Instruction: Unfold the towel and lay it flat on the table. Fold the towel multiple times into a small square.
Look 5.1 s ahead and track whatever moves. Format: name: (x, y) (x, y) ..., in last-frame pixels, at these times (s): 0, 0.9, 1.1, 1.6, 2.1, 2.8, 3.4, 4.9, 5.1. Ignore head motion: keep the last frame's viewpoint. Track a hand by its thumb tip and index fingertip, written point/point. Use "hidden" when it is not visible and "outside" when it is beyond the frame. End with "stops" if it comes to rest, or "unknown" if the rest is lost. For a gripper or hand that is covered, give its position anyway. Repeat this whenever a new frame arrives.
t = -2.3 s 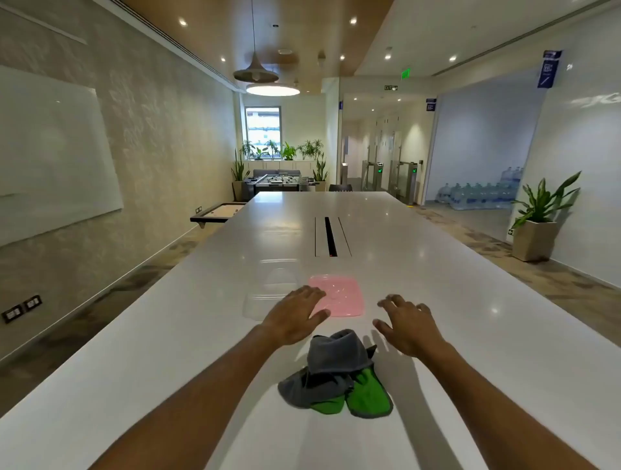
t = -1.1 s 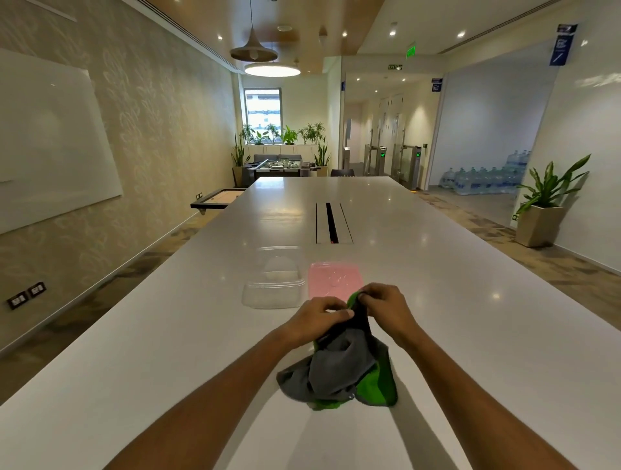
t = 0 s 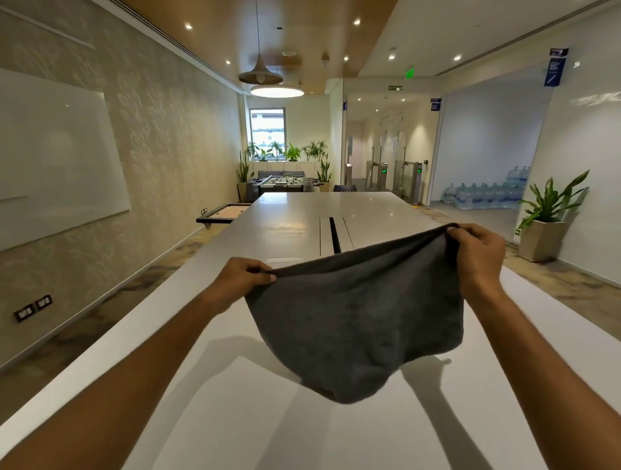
green and gray towel: (354, 315) (343, 377) (344, 383) (337, 387) (337, 390) (344, 391) (347, 393) stops
left hand: (275, 276)/(276, 275) (259, 309)/(260, 309) (261, 314)/(263, 315) (298, 327)/(289, 321) (302, 349)/(283, 329) (273, 327)/(281, 322) (263, 333)/(266, 332) (307, 365)/(292, 343) (301, 365)/(281, 342)
right hand: (453, 224)/(446, 222) (424, 288)/(421, 292) (415, 298)/(414, 304) (377, 325)/(384, 314) (364, 350)/(376, 333) (398, 332)/(393, 323) (412, 339)/(413, 335) (348, 365)/(358, 340) (365, 364)/(377, 340)

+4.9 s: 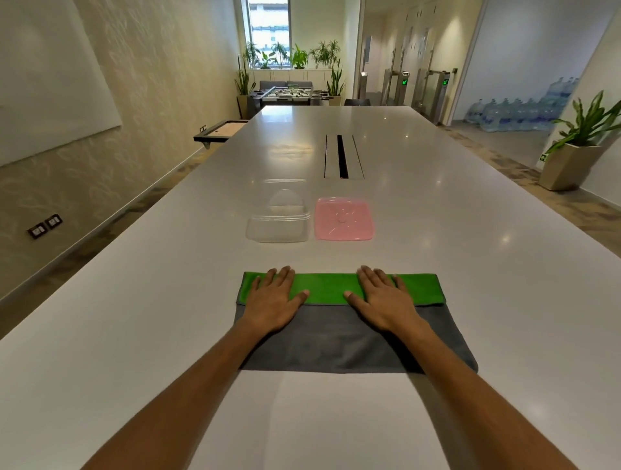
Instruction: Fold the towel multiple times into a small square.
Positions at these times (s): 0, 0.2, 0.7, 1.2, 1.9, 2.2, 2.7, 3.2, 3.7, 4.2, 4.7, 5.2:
green and gray towel: (342, 322) (342, 322) (342, 322) (342, 322) (343, 325) (343, 326) (341, 316) (334, 304) stops
left hand: (305, 290)/(290, 267) (299, 290)/(278, 266) (292, 287)/(275, 267) (297, 346)/(295, 320) (248, 374)/(256, 361) (246, 364)/(253, 360) (251, 309)/(255, 313) (256, 284)/(261, 288) (314, 286)/(321, 274) (303, 294)/(293, 273) (295, 294)/(273, 272) (297, 294)/(274, 272)
right hand: (347, 291)/(360, 266) (365, 290)/(380, 266) (398, 291)/(420, 269) (376, 345)/(388, 306) (423, 377)/(413, 368) (423, 368)/(414, 367) (427, 322)/(417, 318) (405, 287)/(406, 288) (322, 289)/(321, 275) (323, 300)/(336, 273) (380, 294)/(396, 273) (412, 291)/(438, 282)

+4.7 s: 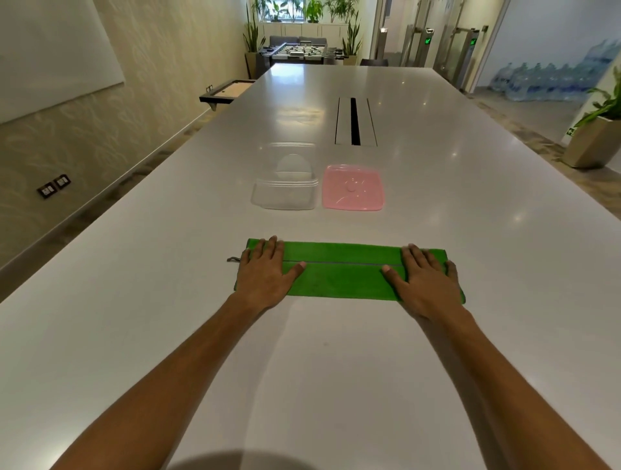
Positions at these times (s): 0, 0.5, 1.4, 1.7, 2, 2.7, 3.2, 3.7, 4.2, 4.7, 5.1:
green and gray towel: (345, 270) (345, 270) (336, 272) (323, 271) (316, 265) (316, 268) (316, 268) (311, 267) (316, 265) (348, 274) (363, 272)
left hand: (300, 262)/(279, 239) (302, 262)/(280, 239) (318, 268)/(301, 242) (316, 267)/(300, 242) (314, 265)/(299, 240) (314, 265)/(296, 242) (283, 252)/(257, 233) (266, 249)/(256, 241) (286, 230)/(276, 212) (358, 228)/(349, 211) (363, 235)/(363, 226)
right hand: (387, 265)/(405, 245) (420, 264)/(448, 256) (424, 251)/(424, 220) (374, 253)/(369, 218) (340, 265)/(339, 232) (343, 259)/(343, 241) (343, 260)/(344, 241) (341, 259)/(344, 240) (347, 252)/(349, 232) (370, 243)/(366, 228) (387, 233)/(381, 226)

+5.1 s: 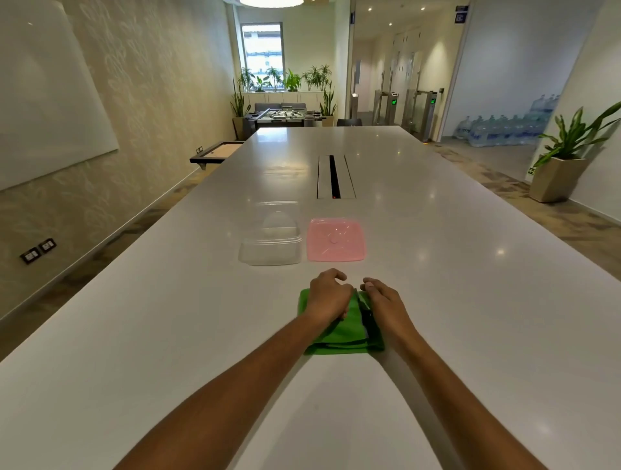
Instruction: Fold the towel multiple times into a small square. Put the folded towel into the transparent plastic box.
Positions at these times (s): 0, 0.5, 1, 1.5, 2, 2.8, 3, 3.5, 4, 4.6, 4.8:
left hand: (346, 288)/(346, 278) (334, 307)/(337, 293) (336, 311)/(335, 294) (332, 319)/(331, 297) (287, 321)/(307, 304) (249, 281)/(247, 261) (241, 260)/(234, 250) (244, 231)/(234, 230) (250, 233)/(238, 230) (237, 228)/(227, 230) (218, 225)/(218, 224)
right hand: (368, 285)/(363, 277) (339, 303)/(337, 296) (344, 307)/(340, 293) (354, 316)/(346, 300) (379, 337)/(357, 307) (376, 303)/(350, 274) (360, 277)/(340, 252) (315, 217)/(312, 213) (300, 195)/(300, 200) (295, 193)/(293, 199) (296, 195)/(296, 202)

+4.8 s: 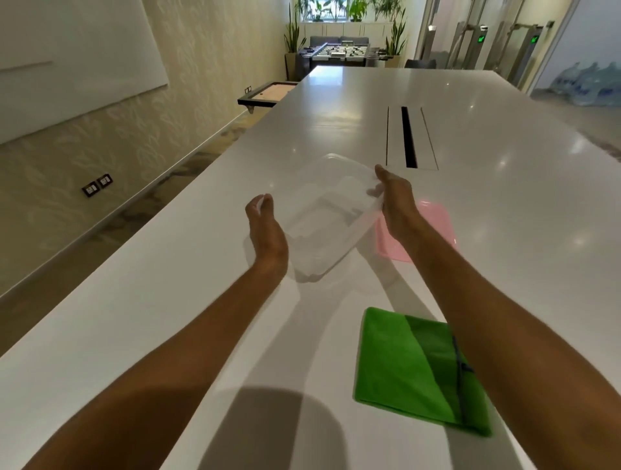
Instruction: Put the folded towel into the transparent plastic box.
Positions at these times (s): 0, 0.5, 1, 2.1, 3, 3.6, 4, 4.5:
green and gray towel: (417, 368) (417, 368) (417, 368) (417, 368) (433, 381) (432, 379) (455, 374) (448, 335)
transparent plastic box: (321, 215) (300, 258) (281, 293) (287, 303) stops
left hand: (268, 200)/(268, 197) (215, 213)/(245, 214) (201, 224)/(238, 235) (244, 200)/(266, 202) (444, 357)/(458, 338) (424, 357)/(433, 338) (453, 335)/(459, 340) (397, 282)/(405, 278)
right hand: (376, 167)/(371, 176) (362, 231)/(372, 227) (336, 297)/(358, 282) (421, 318)/(434, 290) (468, 408)/(443, 360) (474, 409)/(444, 369) (519, 382)/(487, 358) (513, 309)/(489, 296)

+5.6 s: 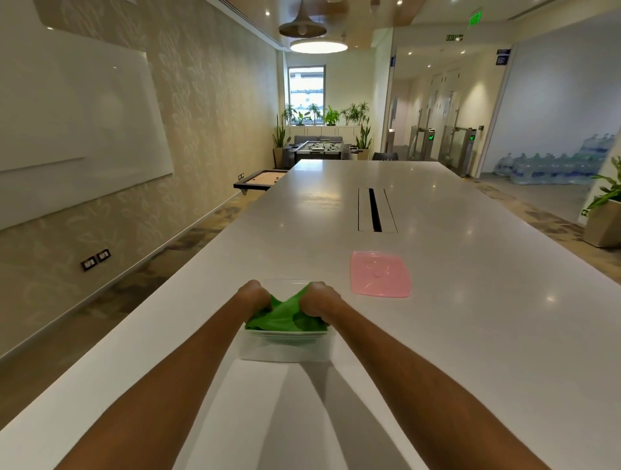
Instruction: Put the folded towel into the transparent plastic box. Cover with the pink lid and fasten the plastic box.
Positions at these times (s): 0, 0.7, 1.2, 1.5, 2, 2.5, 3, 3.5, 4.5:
green and gray towel: (285, 316) (279, 323) (312, 323) stops
pink plastic lid: (379, 274) (379, 274) (379, 274) (379, 274) (379, 271) (378, 273) (372, 260) (345, 239) (292, 290)
left hand: (270, 310)/(264, 304) (265, 294)/(265, 291) (307, 258)/(312, 253) (345, 253)/(346, 249) (371, 251)/(363, 246) (369, 254)/(362, 250) (361, 229)/(357, 239) (324, 208)/(326, 216) (258, 252)/(257, 247)
right hand: (305, 301)/(313, 300) (307, 303)/(315, 284) (364, 288)/(359, 273) (384, 294)/(378, 281) (378, 293)/(381, 277) (378, 293)/(376, 280) (376, 273)/(373, 263) (354, 258)/(347, 249) (346, 272)/(348, 257)

